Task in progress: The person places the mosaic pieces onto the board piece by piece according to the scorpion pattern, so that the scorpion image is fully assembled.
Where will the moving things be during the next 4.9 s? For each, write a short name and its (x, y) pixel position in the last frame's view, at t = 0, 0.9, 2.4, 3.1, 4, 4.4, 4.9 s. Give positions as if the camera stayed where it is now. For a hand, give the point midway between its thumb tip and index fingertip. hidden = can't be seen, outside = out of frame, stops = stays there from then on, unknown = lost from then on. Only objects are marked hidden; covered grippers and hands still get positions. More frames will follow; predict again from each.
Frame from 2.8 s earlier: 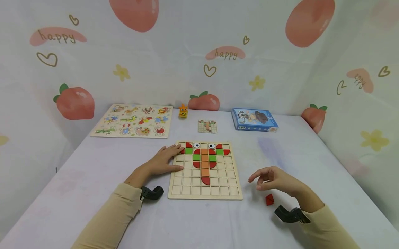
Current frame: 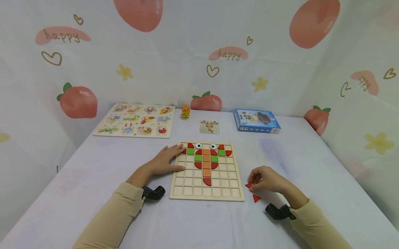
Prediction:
red triangular mosaic piece: (249, 185) (246, 186) (216, 184) stops
right hand: (247, 189) (246, 187) (213, 185) (214, 183) (241, 191) (251, 197) (255, 202)

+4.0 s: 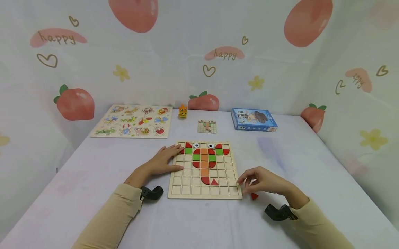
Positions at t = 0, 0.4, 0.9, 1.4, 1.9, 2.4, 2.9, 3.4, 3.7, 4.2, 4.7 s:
red triangular mosaic piece: (254, 196) (253, 196) (254, 197) (255, 200) (252, 200) (246, 195) (234, 187) (218, 187) (216, 189) (215, 191) hidden
right hand: (239, 189) (249, 195) (253, 200) (253, 202) (250, 200) (244, 196) (230, 189) (214, 186) (213, 188) (215, 192) unknown

